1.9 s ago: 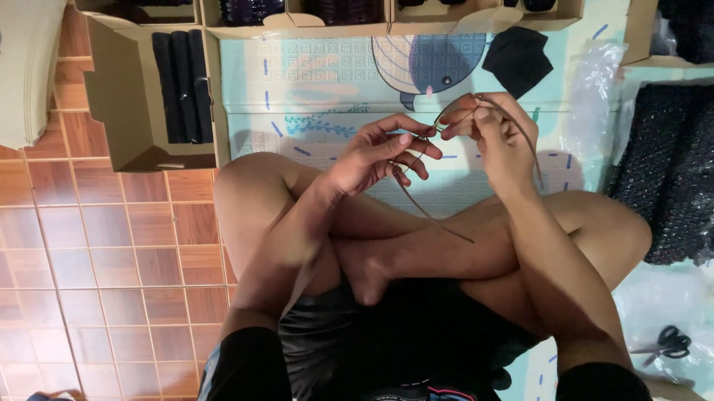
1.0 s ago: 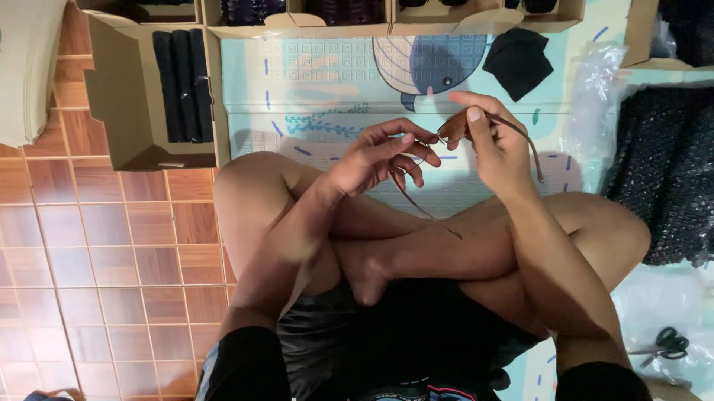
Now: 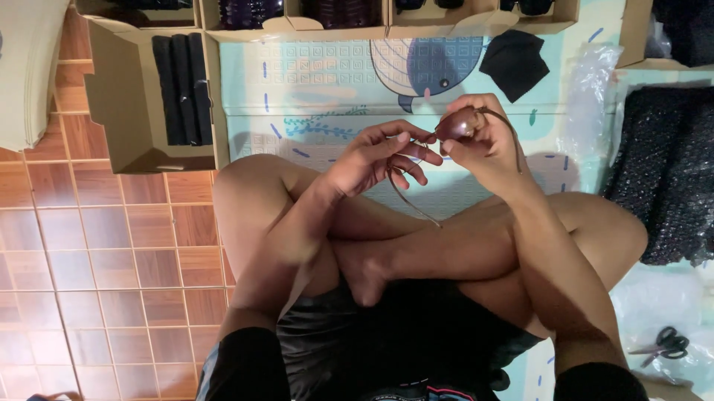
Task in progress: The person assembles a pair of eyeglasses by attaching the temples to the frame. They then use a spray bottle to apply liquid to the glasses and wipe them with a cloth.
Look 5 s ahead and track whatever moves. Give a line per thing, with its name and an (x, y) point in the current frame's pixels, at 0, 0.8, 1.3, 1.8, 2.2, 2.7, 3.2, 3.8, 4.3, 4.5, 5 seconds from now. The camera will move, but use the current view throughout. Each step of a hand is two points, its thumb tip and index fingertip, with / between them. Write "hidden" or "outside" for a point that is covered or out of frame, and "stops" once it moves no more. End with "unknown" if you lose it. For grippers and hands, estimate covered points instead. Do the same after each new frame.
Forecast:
brown-framed eyeglasses: (433, 136) (440, 125) (448, 113) (466, 110) (433, 109) (400, 81) (411, 102) (428, 102) (393, 90) (410, 104) (397, 104)
left hand: (407, 134)/(433, 140) (413, 144)/(415, 123) (431, 154)/(433, 141) (425, 154)/(426, 133) (422, 151)/(429, 131) (404, 118)/(408, 87) (419, 141)/(424, 110) (417, 142)/(429, 115) (403, 119)/(409, 98) (403, 123)/(416, 109) (403, 119)/(410, 111)
right hand: (444, 146)/(453, 106) (453, 120)/(471, 106) (439, 123)/(444, 112) (452, 121)/(452, 122) (439, 123)/(435, 117) (457, 118)/(435, 120) (453, 114)/(450, 123) (439, 128)/(434, 126) (456, 116)/(450, 117) (443, 128)/(438, 131) (457, 116)/(449, 120)

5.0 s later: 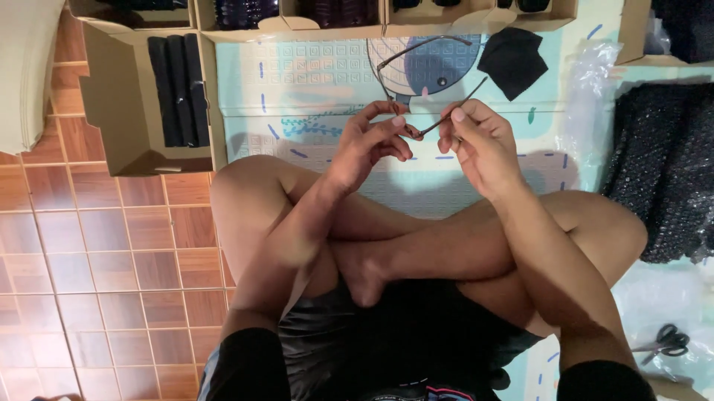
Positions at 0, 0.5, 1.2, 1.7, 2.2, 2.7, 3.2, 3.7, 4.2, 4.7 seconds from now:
brown-framed eyeglasses: (394, 105) (401, 109) (402, 96) (388, 92) (384, 91) (380, 94) (400, 100) (404, 109) (389, 98) (416, 131)
left hand: (399, 119)/(407, 111) (411, 138)/(417, 121) (411, 137)/(411, 104) (408, 129)/(404, 98) (403, 123)/(398, 97) (401, 123)/(395, 99) (408, 131)/(406, 103) (415, 140)/(418, 112) (405, 125)/(402, 106) (402, 130)/(419, 120)
right hand: (454, 116)/(446, 120) (442, 121)/(434, 133) (437, 126)/(431, 126) (442, 119)/(435, 119) (443, 114)/(437, 113) (443, 114)/(437, 114) (435, 121)/(430, 124) (433, 124)/(419, 122) (448, 113)/(440, 115) (466, 106)/(452, 105)

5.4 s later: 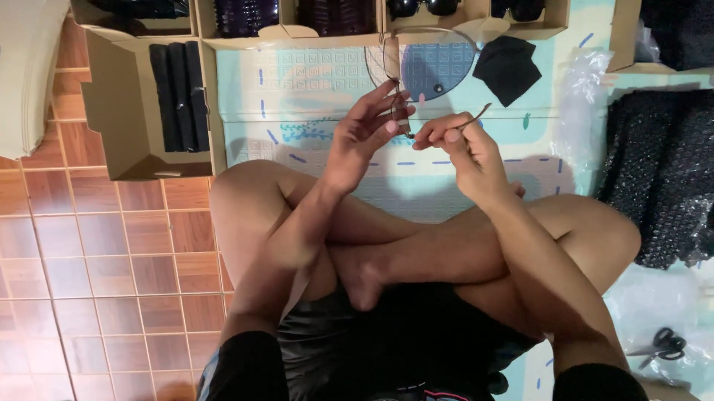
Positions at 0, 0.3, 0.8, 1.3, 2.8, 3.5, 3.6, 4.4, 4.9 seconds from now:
brown-framed eyeglasses: (396, 87) (398, 91) (413, 111) (396, 94) (390, 153) (449, 183) (467, 174) (453, 238) (461, 232)
left hand: (395, 122)/(392, 85) (399, 133)/(395, 89) (412, 153)/(406, 106) (401, 134)/(386, 124) (389, 122)/(402, 110) (456, 141)/(460, 102) (476, 130)/(471, 75) (463, 196)/(459, 157) (473, 198)/(459, 167)
right hand: (449, 129)/(428, 137) (455, 126)/(432, 133) (439, 125)/(427, 129) (439, 127)/(442, 128) (527, 93)/(513, 101) (493, 106)/(491, 91) (518, 95)/(514, 77) (474, 161)/(481, 157) (459, 190)/(484, 166)

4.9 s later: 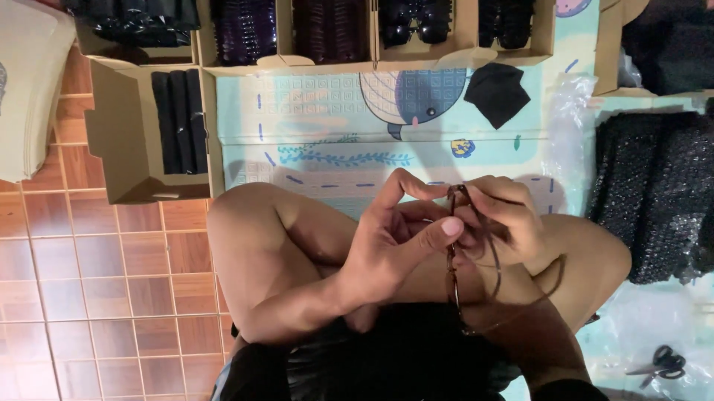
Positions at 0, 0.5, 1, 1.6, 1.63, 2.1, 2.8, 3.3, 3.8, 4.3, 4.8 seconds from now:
brown-framed eyeglasses: (452, 258) (454, 276) (459, 269) (444, 268) (444, 267) (426, 260) (432, 263) (437, 226) (444, 232) (436, 247) (433, 242)
left hand: (462, 227)/(449, 195) (455, 237)/(446, 216) (452, 230)/(442, 211) (456, 245)/(453, 217) (457, 246)/(453, 218) (444, 229)/(449, 209) (444, 232)/(453, 205) (447, 219)/(457, 179) (436, 203)/(434, 175) (440, 211)/(445, 193) (439, 210)/(446, 190)
right hand: (450, 217)/(474, 194) (492, 214)/(491, 196) (471, 222)/(478, 202) (502, 210)/(485, 206) (503, 210)/(485, 205) (503, 217)/(483, 201) (542, 216)/(494, 202) (526, 205)/(507, 185) (458, 210)/(470, 194) (511, 207)/(511, 194) (509, 210)/(507, 188)

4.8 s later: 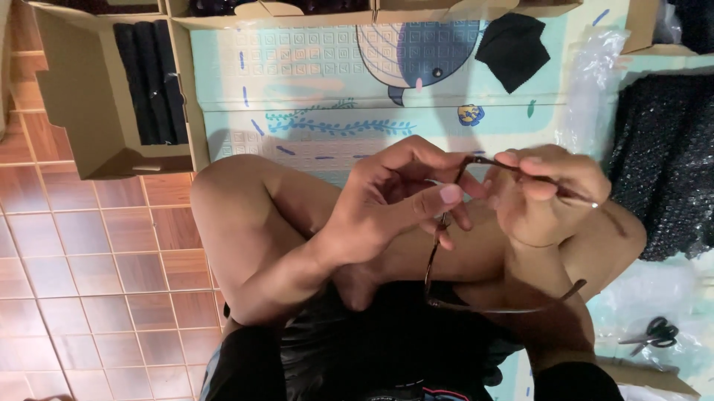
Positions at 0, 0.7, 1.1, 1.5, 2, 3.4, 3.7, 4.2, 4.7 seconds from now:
brown-framed eyeglasses: (441, 228) (449, 228) (397, 131) (406, 115) (392, 120) (392, 121) (395, 119) (388, 114) (389, 113)
left hand: (451, 195)/(460, 171) (454, 197)/(452, 170) (365, 104)/(362, 86) (423, 137)/(394, 60) (413, 135)/(364, 70) (405, 127)/(362, 89) (416, 135)/(368, 79) (410, 129)/(357, 78) (408, 127)/(359, 72)
right hand: (529, 191)/(527, 165) (528, 162)/(506, 149) (520, 142)/(481, 129) (481, 165)/(479, 158) (477, 160)/(482, 148) (484, 153)/(482, 142) (487, 153)/(483, 141) (478, 149)/(494, 138) (480, 150)/(496, 139)

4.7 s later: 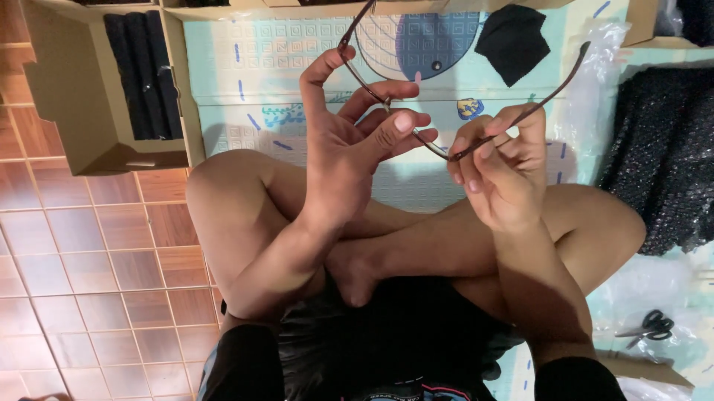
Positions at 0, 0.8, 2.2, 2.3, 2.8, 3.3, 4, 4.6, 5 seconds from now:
brown-framed eyeglasses: (388, 107) (406, 124) (546, 77) (516, 78) (513, 79) (440, 172) (453, 121) (428, 114) (453, 120)
left hand: (409, 122)/(357, 65) (428, 142)/(370, 88) (414, 106)/(411, 67) (434, 125)/(446, 105) (403, 102)/(403, 101) (379, 103)/(402, 78) (418, 151)/(443, 145) (389, 97)/(381, 90) (425, 115)/(425, 80)
right hand: (481, 146)/(497, 134) (476, 153)/(467, 130) (459, 137)/(476, 124) (445, 141)/(451, 126) (418, 151)/(415, 151) (510, 130)/(504, 115) (454, 122)/(439, 125) (450, 146)/(461, 110) (459, 127)/(469, 118)

